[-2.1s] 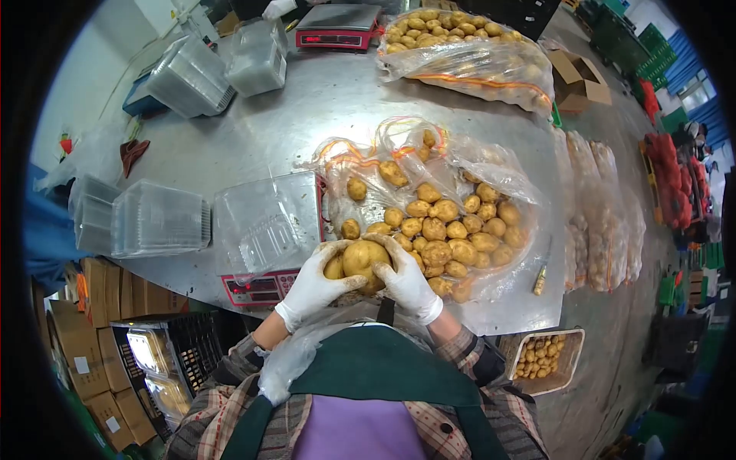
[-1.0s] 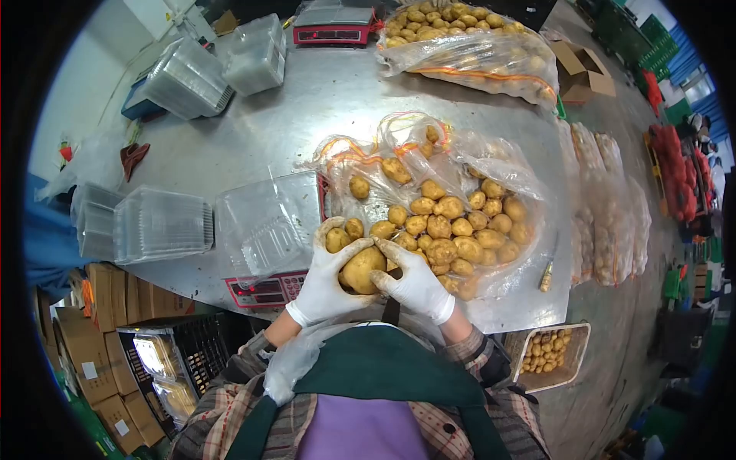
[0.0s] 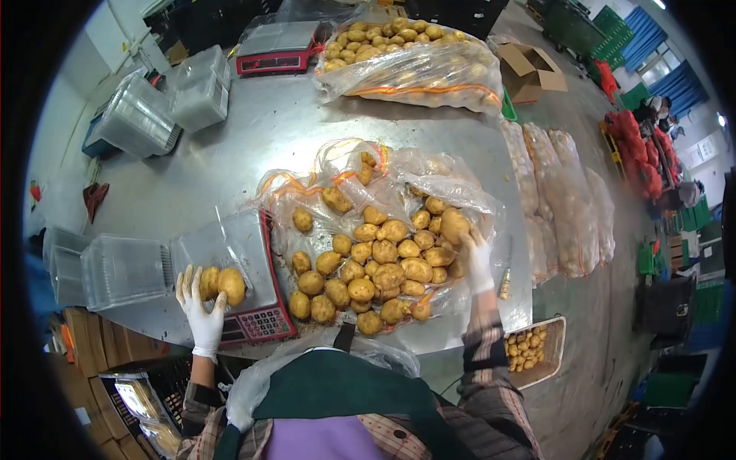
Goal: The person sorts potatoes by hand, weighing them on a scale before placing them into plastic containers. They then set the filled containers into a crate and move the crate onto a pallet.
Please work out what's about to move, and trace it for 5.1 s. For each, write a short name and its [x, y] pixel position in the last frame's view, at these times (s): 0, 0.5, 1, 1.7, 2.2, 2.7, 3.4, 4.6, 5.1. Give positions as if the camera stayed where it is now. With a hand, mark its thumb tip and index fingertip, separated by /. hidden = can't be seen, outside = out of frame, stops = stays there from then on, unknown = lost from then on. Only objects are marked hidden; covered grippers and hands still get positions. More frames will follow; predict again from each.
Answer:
large round potato: [230, 286] [231, 283] [231, 283] [231, 283] [231, 283] [231, 283] [231, 283] [231, 283] [246, 440]
oval yellow potato: [209, 283] [209, 278] [209, 278] [209, 278] [209, 278] [209, 278] [209, 278] [209, 278] [218, 430]
oval brownish potato: [455, 227] [312, 298] [184, 313] [208, 311] [208, 311] [208, 311] [208, 311] [208, 311] [226, 456]
clear plastic clamshell container: [221, 267] [221, 267] [221, 267] [221, 267] [224, 274] [220, 273] [230, 267] outside outside
black plastic crate of packed potatoes: [155, 405] [155, 405] [155, 405] [155, 405] [155, 405] [155, 405] [155, 405] [155, 405] [192, 456]
left hand: [221, 299]/[200, 270] [321, 321]/[292, 266] [203, 313]/[176, 298] [157, 335]/[153, 326] [205, 318]/[195, 304] [194, 325]/[202, 322] [206, 327]/[201, 323] outside outside
right hand: [460, 232]/[457, 218] [338, 276]/[311, 282] [276, 311]/[272, 307] [219, 275]/[221, 252] [227, 279]/[219, 271] [204, 230]/[198, 220] [249, 278]/[248, 273] [171, 412]/[172, 409] [118, 378]/[118, 371]

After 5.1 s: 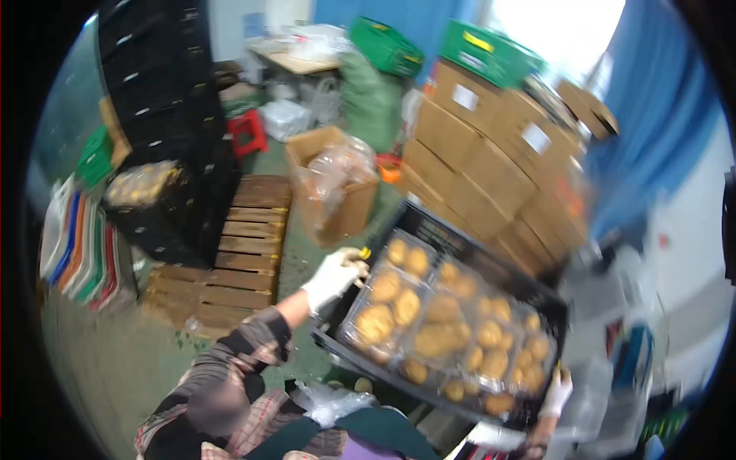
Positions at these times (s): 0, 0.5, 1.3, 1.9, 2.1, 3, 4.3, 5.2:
large round potato: [375, 323] [384, 320] [195, 338] [106, 295] [90, 254] [88, 174] [91, 170] [86, 148]
oval yellow potato: [406, 307] [416, 303] [246, 304] [151, 274] [134, 243] [129, 174] [138, 191] hidden
oval brownish potato: [385, 286] [394, 285] [214, 292] [131, 271] [116, 241] [117, 170] [128, 183] hidden
clear plastic clamshell container: [385, 310] [381, 313] [163, 327] [90, 279] [80, 238] [88, 167] [94, 164] [95, 141]
black plastic crate of packed potatoes: [443, 320] [411, 291] [264, 291] [167, 247] [151, 215] [137, 171] [136, 173] [126, 154]
left hand: [363, 266]/[365, 256] [367, 254]/[367, 269] [140, 276]/[146, 293] [82, 255]/[87, 260] [76, 218]/[79, 225] [86, 149]/[90, 160] [94, 150]/[95, 153] [129, 183]/[133, 178]
right hand: [557, 369]/[557, 366] [496, 289]/[498, 291] [296, 263]/[311, 266] [201, 194]/[215, 202] [193, 159]/[205, 167] [162, 130]/[170, 138] [173, 144]/[184, 146] [193, 373]/[188, 372]

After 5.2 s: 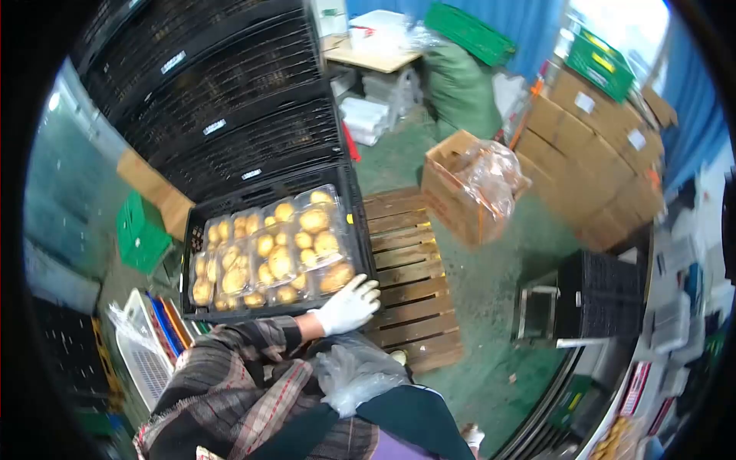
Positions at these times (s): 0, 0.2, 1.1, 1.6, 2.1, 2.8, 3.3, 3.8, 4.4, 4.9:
black plastic crate of packed potatoes: [274, 253] [314, 239] [314, 239] hidden hidden hidden hidden hidden hidden hidden
black folding crate: [600, 296] [600, 296] [600, 296] [600, 296] [600, 302] [599, 300] [607, 281] [593, 285] [596, 294] [612, 294]
left hand: [373, 313]/[375, 302] [373, 308]/[377, 303] [380, 290]/[375, 285] [509, 262]/[503, 260] [609, 319]/[611, 311] [630, 297]/[625, 288] [647, 257]/[650, 251] [611, 332]/[614, 328] [626, 321]/[621, 318] [639, 290]/[639, 287]
right hand: [475, 423]/[467, 425] [478, 435]/[472, 431] [446, 440]/[443, 436] [464, 452]/[459, 449] [529, 446]/[527, 445] [629, 339]/[627, 337] [627, 300]/[626, 301] [619, 324]/[618, 320] [639, 313]/[639, 314] [668, 306]/[667, 306]

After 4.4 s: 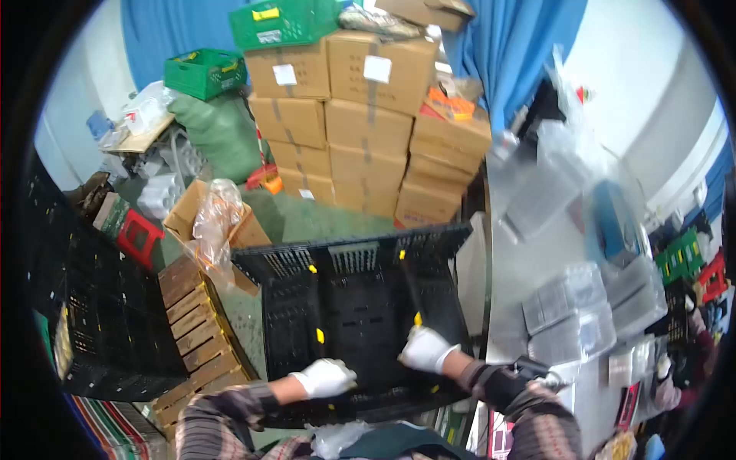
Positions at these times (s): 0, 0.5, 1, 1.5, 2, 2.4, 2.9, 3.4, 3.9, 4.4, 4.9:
black folding crate: [359, 324] [365, 326] [410, 322] stops
clear plastic clamshell container: hidden hidden [596, 364] [569, 329] [555, 310] [561, 407] [545, 404] stops
left hand: [353, 387]/[342, 381] [323, 342]/[322, 334] [589, 347]/[594, 338] [579, 320]/[580, 318] [579, 293]/[578, 291] [554, 436]/[561, 436] outside outside outside outside outside
right hand: [412, 357]/[418, 356] [484, 337]/[485, 334] outside outside outside outside outside outside outside outside unknown

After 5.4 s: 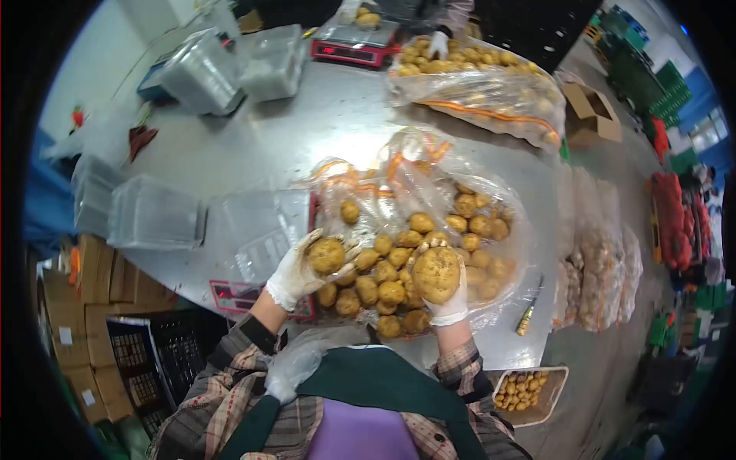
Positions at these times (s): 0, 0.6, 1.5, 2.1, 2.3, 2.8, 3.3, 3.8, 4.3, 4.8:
clear plastic clamshell container: [255, 239] [255, 239] [230, 215] [248, 237] [254, 234] stops
small dirt-spotted potato: [327, 255] [296, 347] [206, 236] [236, 262] [233, 257] [230, 259] stops
large rough round potato: [437, 274] [317, 302] [202, 197] [249, 239] stops
medium brown-spotted potato: hidden hidden [505, 221] [505, 221] [510, 213] [514, 263] [374, 298] [307, 300] [230, 232] [231, 235]
left hand: [319, 234]/[341, 236] [300, 312]/[319, 282] [215, 207]/[197, 189] [241, 235]/[238, 222] [234, 235]/[231, 221] [244, 229]/[241, 210] [372, 322]/[375, 278] [304, 302]/[305, 286] [225, 236]/[224, 220] [145, 259]/[152, 252]
right hand: [456, 251]/[437, 241] [322, 287]/[311, 273] [419, 269]/[408, 259] [514, 208]/[514, 200] [496, 232]/[498, 218] [515, 265]/[522, 246] [394, 279]/[370, 274] [317, 298]/[313, 312] [350, 301]/[342, 307] [418, 237]/[426, 215]

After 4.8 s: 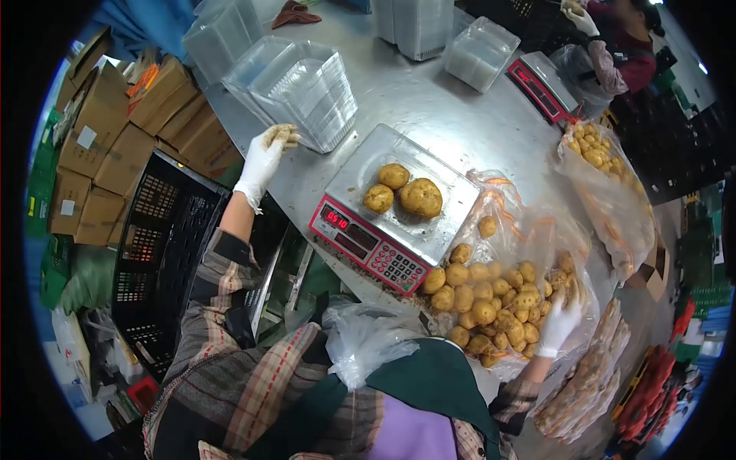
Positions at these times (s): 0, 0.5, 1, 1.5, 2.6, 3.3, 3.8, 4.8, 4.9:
small yellow potato: hidden hidden hidden [545, 285] [483, 279] [449, 277] [400, 215] stops
left hand: [289, 130]/[297, 128] [371, 197]/[367, 183] [391, 201]/[382, 180] [377, 187]/[375, 179] [476, 291]/[483, 266] [432, 279]/[461, 256] [367, 188]/[375, 159] [362, 197]/[362, 199] [360, 199]/[360, 199]
right hand: [559, 290]/[571, 279] [464, 195]/[473, 180] [551, 278]/[555, 274] [539, 291]/[548, 280] [514, 281]/[505, 269] [468, 289]/[464, 282] [559, 282]/[568, 272] [432, 241]/[434, 237] [431, 241]/[433, 237]

